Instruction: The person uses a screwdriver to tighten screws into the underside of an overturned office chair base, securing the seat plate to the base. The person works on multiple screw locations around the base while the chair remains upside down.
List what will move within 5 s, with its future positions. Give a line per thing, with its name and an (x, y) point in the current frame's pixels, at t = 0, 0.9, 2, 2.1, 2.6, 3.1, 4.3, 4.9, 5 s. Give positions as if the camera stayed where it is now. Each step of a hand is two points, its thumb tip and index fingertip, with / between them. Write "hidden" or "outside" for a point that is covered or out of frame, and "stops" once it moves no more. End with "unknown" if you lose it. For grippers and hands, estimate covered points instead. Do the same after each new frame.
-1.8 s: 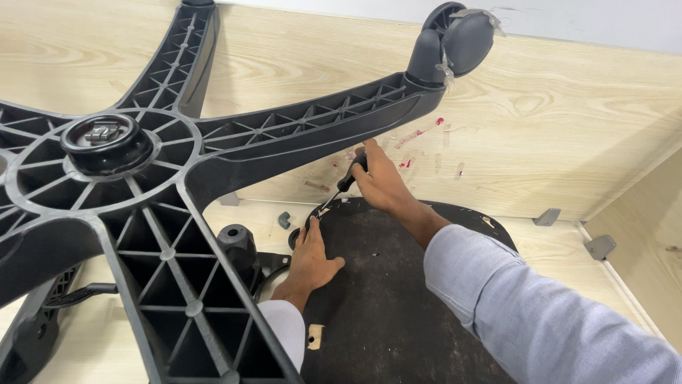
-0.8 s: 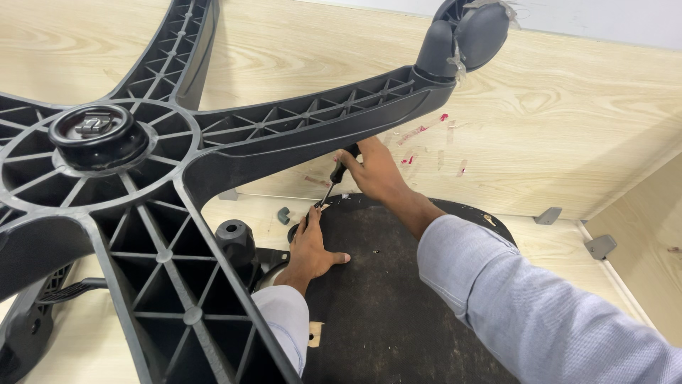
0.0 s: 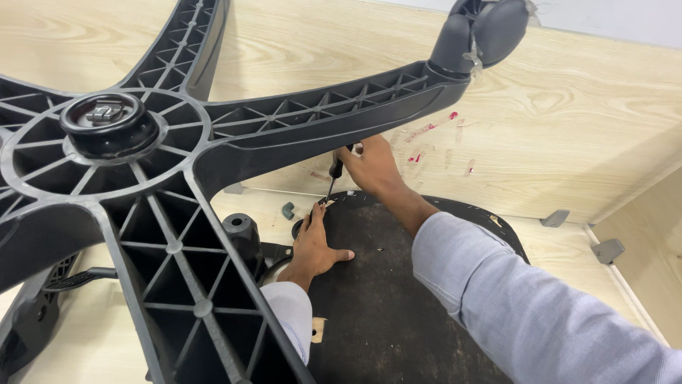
left hand: (352, 258)/(315, 205) (353, 259)/(322, 211) (333, 171)/(328, 154) (335, 172)/(330, 159) (348, 230)/(322, 197) (341, 246)/(318, 198) (341, 246)/(317, 195) (342, 246)/(325, 207) (341, 246)/(324, 209)
right hand: (335, 143)/(340, 133) (336, 138)/(341, 133) (332, 146)/(333, 139) (329, 144)/(335, 135) (328, 146)/(331, 131) (325, 147)/(333, 141) (353, 145)/(357, 139) (338, 143)/(347, 132) (341, 144)/(347, 135)

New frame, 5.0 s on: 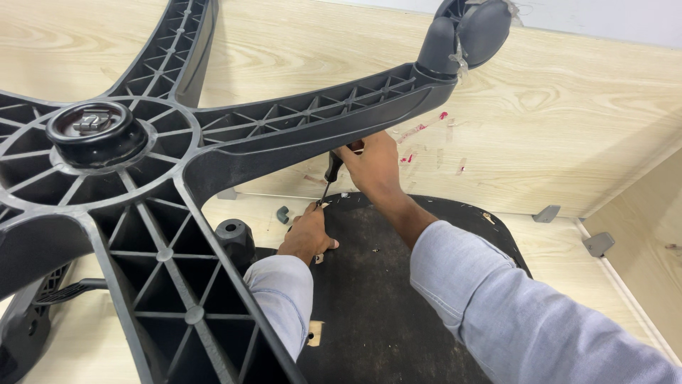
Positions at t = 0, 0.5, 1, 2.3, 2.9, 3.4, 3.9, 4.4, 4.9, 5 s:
right hand: (336, 145)/(342, 136) (340, 141)/(345, 134) (343, 137)/(345, 130) (331, 144)/(334, 136) (341, 140)/(343, 131) (346, 142)/(347, 137) (354, 145)/(359, 135) (352, 141)/(352, 134) (348, 129)/(350, 127) (344, 133)/(342, 128)

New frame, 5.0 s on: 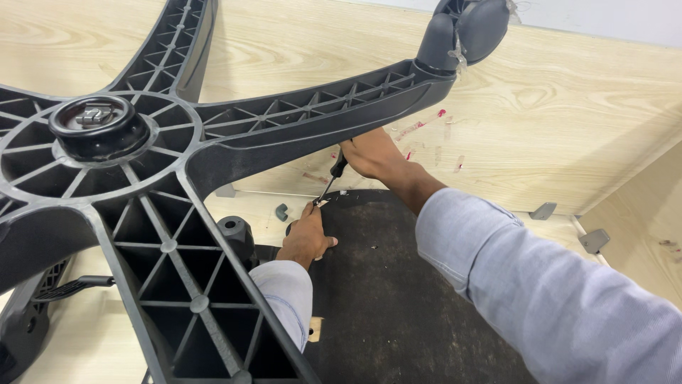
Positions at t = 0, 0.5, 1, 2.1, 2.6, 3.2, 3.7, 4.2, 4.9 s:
right hand: (340, 132)/(338, 127) (352, 149)/(362, 158) (350, 148)/(344, 147) (339, 158)/(339, 140) (326, 143)/(339, 153) (320, 147)/(328, 143) (332, 137)/(338, 141) (344, 160)/(342, 144) (348, 160)/(341, 147)

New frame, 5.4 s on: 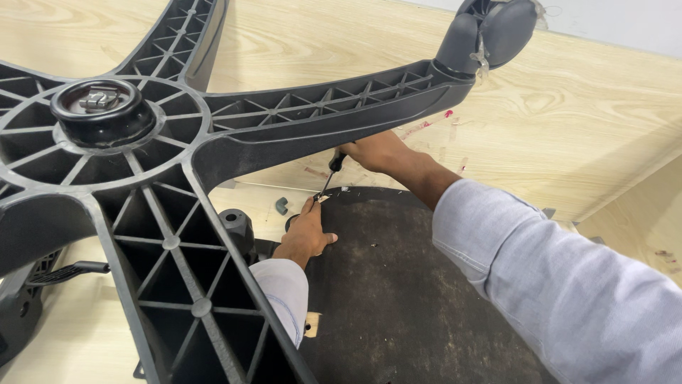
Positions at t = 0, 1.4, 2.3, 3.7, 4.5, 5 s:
right hand: (334, 139)/(335, 134) (345, 132)/(351, 118) (346, 127)/(347, 122) (345, 125)/(346, 122) (347, 123)/(346, 125) (350, 122)/(349, 122)

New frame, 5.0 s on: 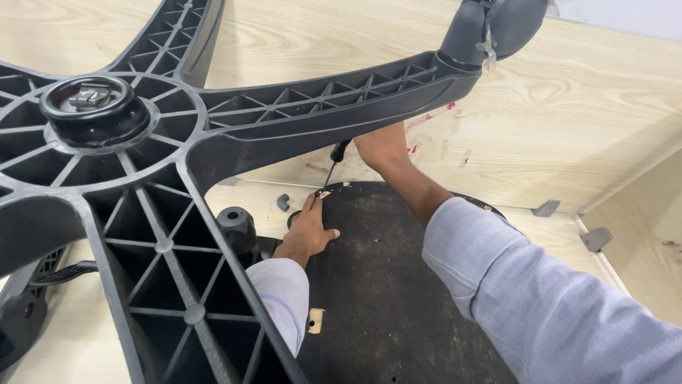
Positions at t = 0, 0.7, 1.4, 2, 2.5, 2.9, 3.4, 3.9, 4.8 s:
left hand: (336, 234)/(317, 196) (336, 234)/(317, 197) (337, 234)/(318, 197) (338, 233)/(317, 197) (337, 233)/(317, 195) (337, 233)/(316, 196) (339, 234)/(325, 194) (337, 233)/(325, 193) (321, 196)/(319, 186)
right hand: (353, 117)/(352, 117) (356, 117)/(356, 115) (350, 117)/(350, 118) (347, 117)/(348, 120) (346, 116)/(343, 114) (351, 113)/(350, 113) (350, 113)/(348, 114) (346, 118)/(347, 121) (339, 120)/(340, 123)

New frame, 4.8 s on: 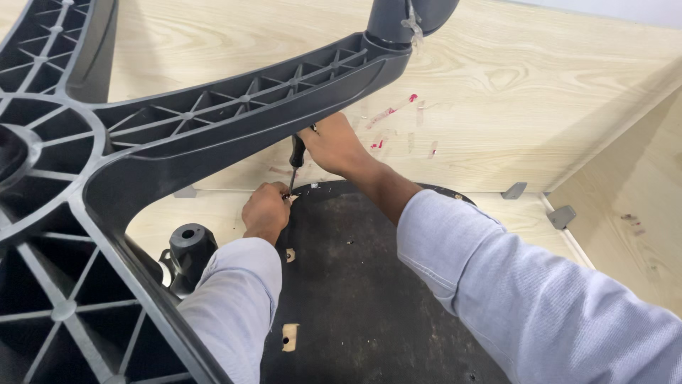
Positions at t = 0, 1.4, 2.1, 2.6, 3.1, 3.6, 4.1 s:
black-handled screwdriver: (296, 158) (285, 157) (278, 157) (283, 160) (284, 161) (282, 157) (276, 158)
right hand: (298, 123)/(300, 127) (274, 127)/(278, 116) (267, 121)/(272, 118) (265, 135)/(274, 123) (276, 130)/(280, 126) (267, 126)/(270, 113) (262, 132)/(264, 122)

